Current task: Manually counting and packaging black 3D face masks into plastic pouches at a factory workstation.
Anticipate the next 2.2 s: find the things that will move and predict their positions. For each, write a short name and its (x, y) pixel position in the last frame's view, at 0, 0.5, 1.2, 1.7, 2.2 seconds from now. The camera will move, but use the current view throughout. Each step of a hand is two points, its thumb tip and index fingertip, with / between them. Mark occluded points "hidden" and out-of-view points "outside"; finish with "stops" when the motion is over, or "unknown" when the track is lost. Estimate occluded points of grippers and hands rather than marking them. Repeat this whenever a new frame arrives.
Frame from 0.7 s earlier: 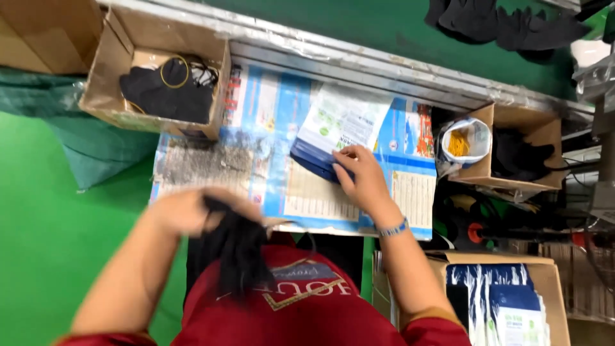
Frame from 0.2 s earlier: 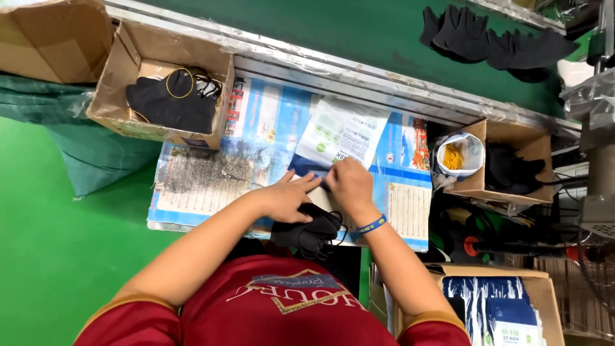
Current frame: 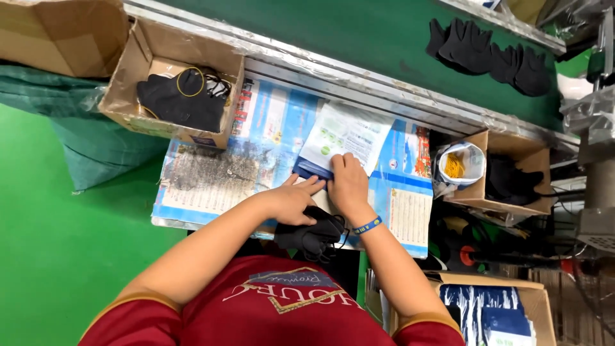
bunch of black face masks: (311, 234) (302, 199) (279, 188) hidden hidden
white and navy plastic pouch: (344, 142) (340, 204) (322, 177) (310, 262) (324, 237)
left hand: (312, 225)/(313, 213) (296, 189)/(311, 171) (290, 194)/(301, 183) (311, 276)/(317, 264) (320, 228)/(319, 202)
right hand: (332, 177)/(333, 162) (338, 178)/(328, 169) (300, 210)/(302, 179) (313, 277)/(307, 224) (332, 223)/(334, 225)

